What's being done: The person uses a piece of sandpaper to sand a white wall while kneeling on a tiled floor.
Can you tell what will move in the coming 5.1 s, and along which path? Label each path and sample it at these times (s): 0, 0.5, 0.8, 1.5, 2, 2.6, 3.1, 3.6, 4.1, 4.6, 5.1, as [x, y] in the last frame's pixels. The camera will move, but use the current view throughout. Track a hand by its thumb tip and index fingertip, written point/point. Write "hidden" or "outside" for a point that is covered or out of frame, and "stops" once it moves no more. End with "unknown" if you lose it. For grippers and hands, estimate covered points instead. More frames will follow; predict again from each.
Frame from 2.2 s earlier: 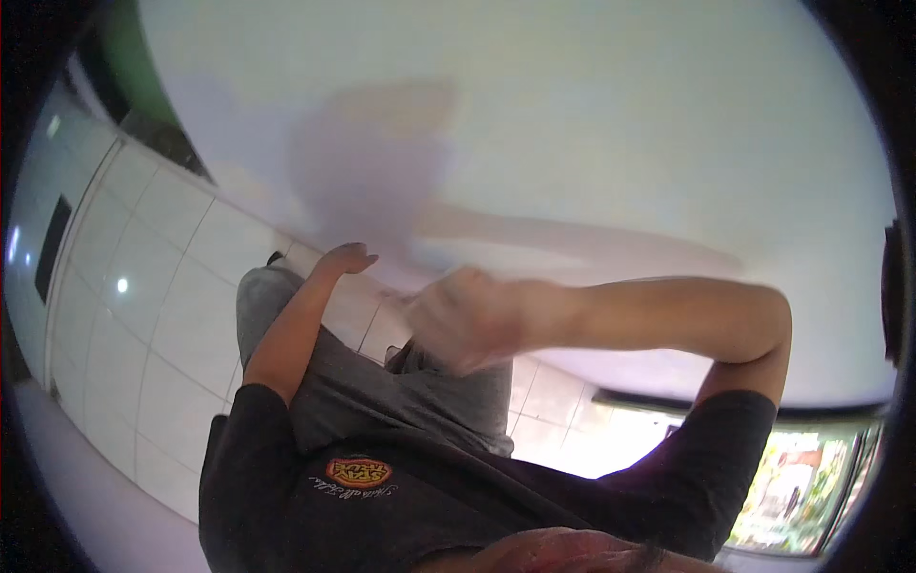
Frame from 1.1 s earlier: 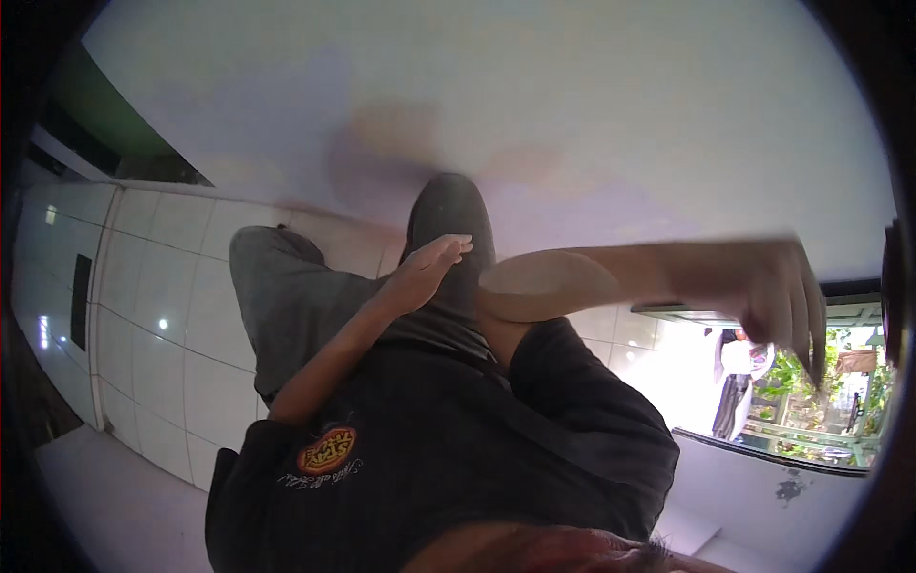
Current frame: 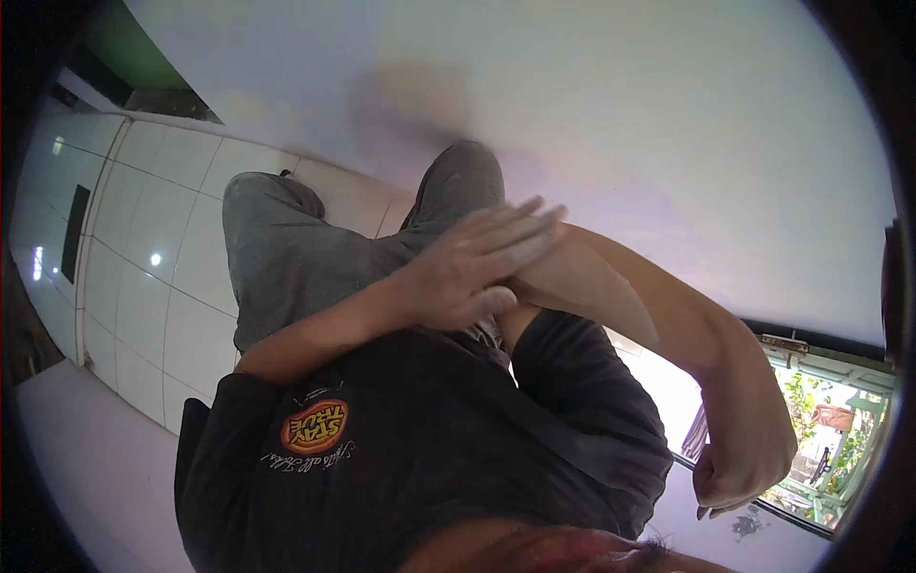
folded brown sandpaper: [704, 511] [698, 511] [713, 492] [752, 465] [765, 479] [771, 479] [785, 484] [785, 492] [798, 486] [792, 489] hidden
left hand: [526, 288]/[558, 222] [546, 228]/[574, 179] [481, 194]/[493, 178] [493, 201]/[483, 187] [495, 204]/[482, 185] [560, 245]/[566, 211] [504, 202]/[498, 178] [486, 224]/[481, 200] [474, 229]/[479, 205] [519, 227]/[515, 206] [548, 191]/[522, 161]
right hand: [712, 294]/[720, 304] [714, 295]/[719, 309] [723, 279]/[726, 297] [745, 293]/[747, 316] [758, 294]/[757, 319] [791, 339]/[785, 362] [799, 361]/[789, 387] [827, 374]/[815, 401] [839, 384]/[824, 412] [840, 377]/[823, 407] [833, 394]/[811, 425]

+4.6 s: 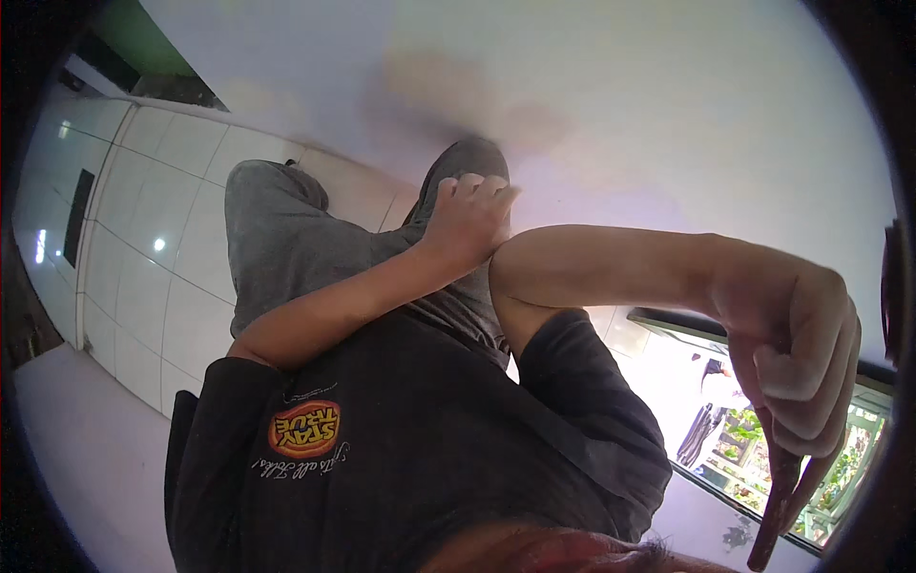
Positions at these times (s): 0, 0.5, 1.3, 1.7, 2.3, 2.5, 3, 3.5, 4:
folded brown sandpaper: [777, 501] hidden hidden [728, 538] [419, 123] [400, 133] [393, 150] [382, 14] [366, 44]
left hand: [518, 222]/[515, 201] [548, 188]/[524, 157] [531, 209]/[524, 186] [588, 257]/[598, 216] [387, 144]/[390, 144] [383, 133]/[387, 134] [388, 149]/[395, 156] [377, 18]/[372, 41] [365, 45]/[332, 63]
right hand: [832, 391]/[813, 421] [824, 408]/[799, 438] [804, 389]/[771, 428] [821, 383]/[789, 423] [427, 112]/[410, 111] [401, 131]/[398, 130] [395, 146]/[395, 153] [377, 163]/[382, 162] [371, 162]/[376, 160]

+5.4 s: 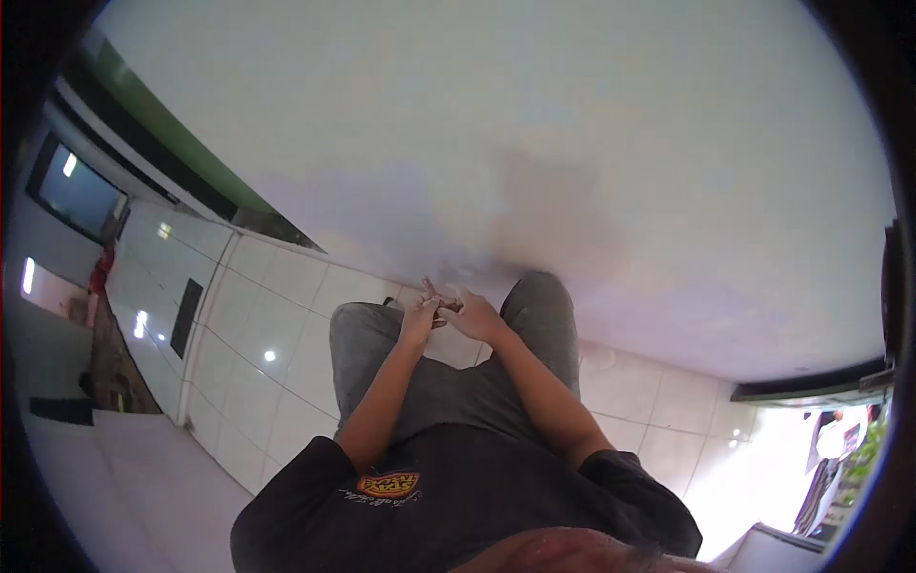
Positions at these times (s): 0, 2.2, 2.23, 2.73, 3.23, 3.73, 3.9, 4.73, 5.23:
folded brown sandpaper: [435, 297] [455, 150] [452, 162] [461, 140] [445, 183] [455, 152] [456, 177] [453, 187] [452, 149]
left hand: [436, 293]/[439, 296] [430, 246]/[440, 254] [432, 246]/[442, 255] [436, 249]/[445, 258] [434, 251]/[441, 261] [442, 254]/[446, 265] [440, 254]/[444, 265] stops
right hand: [443, 311]/[451, 286] [480, 166]/[451, 151] [479, 172]/[451, 157] [480, 175]/[450, 156] [469, 202]/[449, 186] [456, 166]/[483, 184] [450, 183]/[482, 189] [450, 178]/[479, 188] [444, 157]/[466, 160]

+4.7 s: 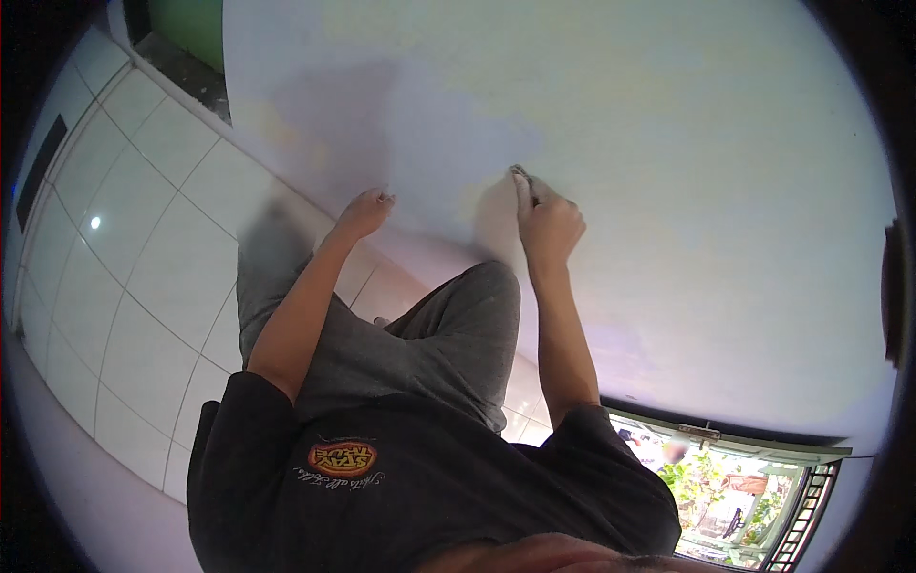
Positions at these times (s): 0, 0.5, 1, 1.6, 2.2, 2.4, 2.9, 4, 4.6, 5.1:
folded brown sandpaper: [520, 173] [557, 149] [545, 149] [525, 165] [561, 146] [530, 163] [521, 162] [545, 145] [527, 149] [524, 156]
right hand: [530, 168]/[542, 191] [550, 153]/[556, 165] [534, 157]/[541, 163] [538, 162]/[546, 171] [549, 156]/[556, 167] [534, 164]/[544, 172] [533, 162]/[544, 180] [538, 155]/[545, 165] [545, 147]/[556, 169] [534, 156]/[543, 173]

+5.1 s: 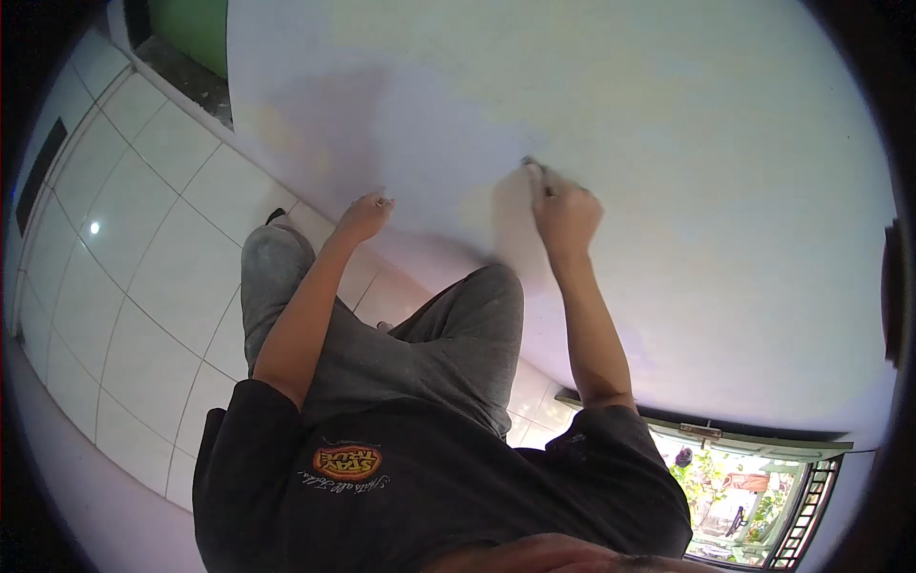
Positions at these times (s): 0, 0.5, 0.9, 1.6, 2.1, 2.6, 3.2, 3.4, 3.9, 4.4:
folded brown sandpaper: [531, 165] [532, 162] [533, 163] [550, 152] [541, 151] [441, 256] [400, 259] [384, 256] [403, 260] [401, 255]
left hand: [392, 202]/[384, 210] [391, 202]/[382, 210] [389, 202]/[379, 210] [390, 202]/[383, 210] [388, 201]/[379, 209] [388, 210]/[379, 215] [404, 260]/[406, 262] [390, 252]/[393, 256] [403, 264]/[403, 269] [402, 261]/[401, 261]
right hand: [541, 165]/[549, 182] [538, 162]/[549, 184] [541, 159]/[552, 181] [551, 156]/[561, 176] [540, 164]/[548, 180] [452, 258]/[441, 266] [403, 267]/[402, 264] [408, 271]/[410, 260] [417, 258]/[436, 238] [420, 259]/[424, 240]

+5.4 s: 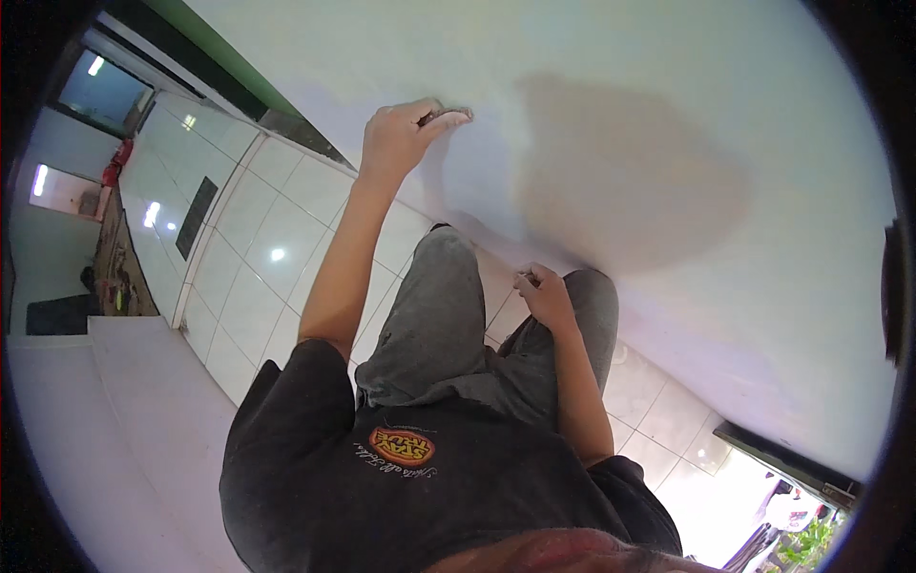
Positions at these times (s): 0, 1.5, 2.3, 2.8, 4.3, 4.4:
folded brown sandpaper: [449, 115] [459, 108] [445, 112] [445, 97] [450, 118] [442, 132]
left hand: [461, 120]/[435, 121] [459, 110]/[420, 112] [457, 118]/[422, 121] [453, 109]/[426, 113] [457, 122]/[433, 129] [445, 135]/[420, 139]

